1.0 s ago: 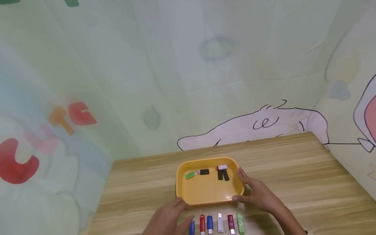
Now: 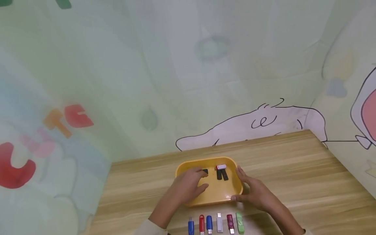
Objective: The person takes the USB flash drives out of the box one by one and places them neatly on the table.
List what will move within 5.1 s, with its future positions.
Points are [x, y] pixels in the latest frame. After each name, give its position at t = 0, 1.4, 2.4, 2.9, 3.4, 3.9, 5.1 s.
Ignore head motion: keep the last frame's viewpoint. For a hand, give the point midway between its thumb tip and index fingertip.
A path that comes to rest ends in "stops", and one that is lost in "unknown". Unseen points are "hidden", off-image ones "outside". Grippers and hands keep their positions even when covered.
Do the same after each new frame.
black USB flash drive: [219, 174] [218, 178] [218, 180] [218, 181] [218, 181] [216, 182] [211, 190]
left hand: [200, 181] [211, 185] [208, 179] [210, 181] [212, 181] [209, 181] [207, 190]

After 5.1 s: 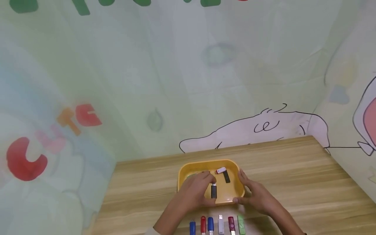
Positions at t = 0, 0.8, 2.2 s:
black USB flash drive: [214, 191] [209, 204] [204, 230]
left hand: [209, 191] [205, 204] [201, 228]

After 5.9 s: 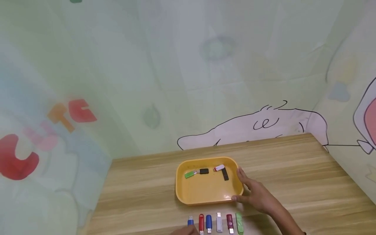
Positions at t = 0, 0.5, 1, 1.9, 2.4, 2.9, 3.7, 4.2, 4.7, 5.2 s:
left hand: outside outside [195, 222] [188, 186] [185, 175] [184, 173] [182, 173] [183, 175] [187, 177] [187, 179]

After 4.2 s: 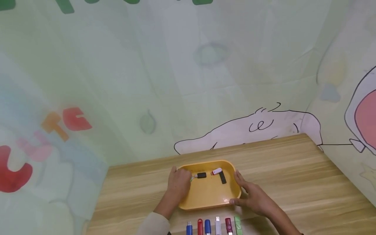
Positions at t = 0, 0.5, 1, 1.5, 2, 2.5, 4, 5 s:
bright green USB flash drive: [191, 180] [191, 182] [191, 185] [191, 185] [193, 185] [195, 185] [201, 196] [204, 213]
left hand: [181, 180] [185, 181] [185, 184] [185, 184] [187, 183] [190, 183] [196, 195] [202, 213]

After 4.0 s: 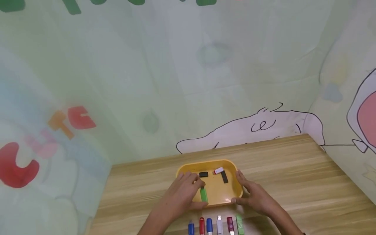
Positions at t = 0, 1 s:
bright green USB flash drive: [204, 195] [207, 212]
left hand: [198, 194] [204, 211]

